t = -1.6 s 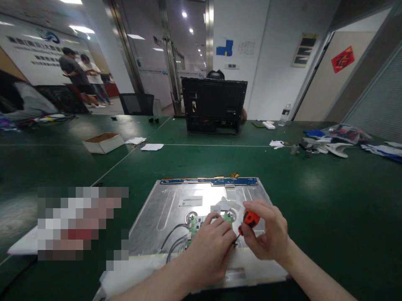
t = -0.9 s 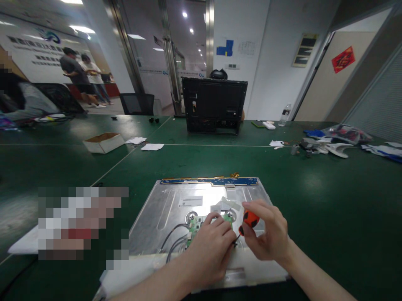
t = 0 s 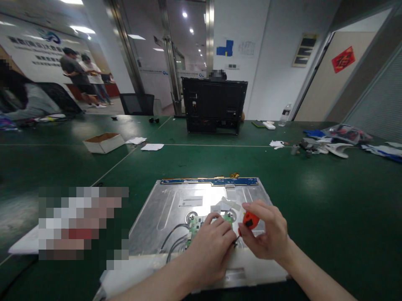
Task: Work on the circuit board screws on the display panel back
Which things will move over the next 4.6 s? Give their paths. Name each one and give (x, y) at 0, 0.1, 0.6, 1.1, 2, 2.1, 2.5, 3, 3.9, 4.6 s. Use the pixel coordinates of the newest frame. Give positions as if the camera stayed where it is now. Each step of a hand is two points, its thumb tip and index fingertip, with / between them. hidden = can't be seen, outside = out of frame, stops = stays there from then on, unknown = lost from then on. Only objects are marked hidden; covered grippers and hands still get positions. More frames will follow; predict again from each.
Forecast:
right hand: (245, 222)/(242, 208) (242, 222)/(241, 210) (251, 225)/(242, 204) (239, 227)/(242, 210) (240, 227)/(242, 212) (247, 230)/(243, 211) (247, 223)/(244, 211) (252, 228)/(240, 207) (248, 224)/(240, 209) (239, 222)/(241, 199)

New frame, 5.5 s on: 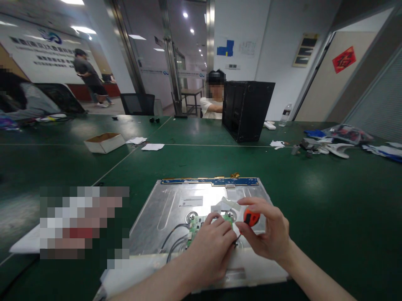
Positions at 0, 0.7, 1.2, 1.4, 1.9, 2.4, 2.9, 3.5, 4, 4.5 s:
right hand: (243, 224)/(248, 212) (249, 227)/(246, 212) (250, 225)/(246, 211) (245, 227)/(246, 212) (251, 227)/(246, 214) (231, 212)/(245, 218) (237, 220)/(244, 215) (245, 217)/(247, 214) (240, 218)/(241, 217) (246, 224)/(243, 215)

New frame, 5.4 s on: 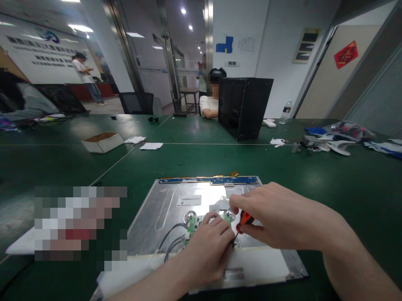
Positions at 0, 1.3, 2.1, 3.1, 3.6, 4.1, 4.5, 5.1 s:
orange and black screwdriver: (244, 220) (243, 191) (241, 191) (236, 187) stops
left hand: (230, 248)/(236, 245) (224, 214)/(229, 218) stops
right hand: (244, 224)/(244, 221) (243, 196)/(242, 190) (242, 194)/(239, 189) (233, 191)/(233, 187) stops

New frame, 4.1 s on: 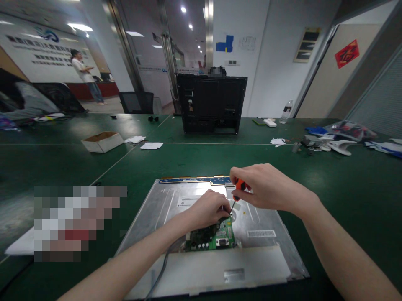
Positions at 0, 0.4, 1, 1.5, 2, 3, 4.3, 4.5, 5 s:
orange and black screwdriver: (239, 187) (240, 188) (239, 188) (237, 189) (235, 191) (238, 190) (244, 209) (242, 212) (243, 221)
left hand: (225, 214)/(229, 218) (224, 213)/(229, 217) (225, 214)/(229, 218) (223, 214)/(229, 220) (223, 215)/(230, 219) (223, 213)/(231, 220) (230, 242)/(234, 240) (231, 252)/(233, 246) (231, 249)/(236, 247)
right hand: (238, 191)/(236, 187) (238, 192)/(237, 187) (237, 192)/(236, 188) (235, 194)/(233, 190) (234, 194)/(233, 190) (237, 192)/(236, 189) (241, 216)/(243, 212) (241, 219)/(241, 215) (242, 228)/(242, 224)

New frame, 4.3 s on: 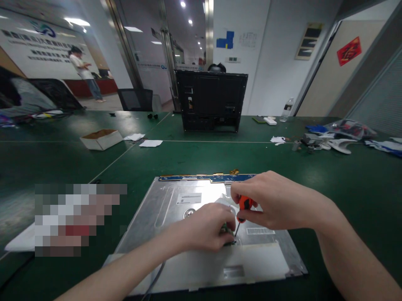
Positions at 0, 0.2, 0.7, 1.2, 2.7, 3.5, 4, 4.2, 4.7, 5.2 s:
orange and black screwdriver: (244, 207) (242, 209) (243, 218) (242, 221) (242, 221) (242, 219) (245, 218) (243, 223) stops
left hand: (229, 239)/(234, 237) (231, 249)/(232, 243) (231, 247)/(236, 245) (232, 246)/(240, 242) (233, 247)/(239, 244) (232, 248)/(240, 242) (233, 247)/(241, 241) stops
right hand: (241, 213)/(243, 209) (241, 216)/(241, 212) (242, 225)/(243, 221) (242, 223)/(244, 224) (244, 223)/(244, 223) (241, 224)/(241, 220) (241, 224)/(245, 221) (247, 227)/(243, 224) stops

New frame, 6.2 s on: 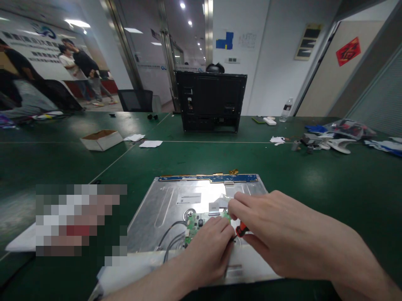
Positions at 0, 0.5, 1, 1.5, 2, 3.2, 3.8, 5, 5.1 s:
right hand: (249, 232)/(240, 229) (248, 232)/(239, 225) (247, 231)/(240, 224) (243, 232)/(239, 225) (243, 232)/(239, 225) (245, 227)/(234, 224) (232, 224)/(238, 218) (255, 232)/(237, 231) (247, 238)/(233, 231)

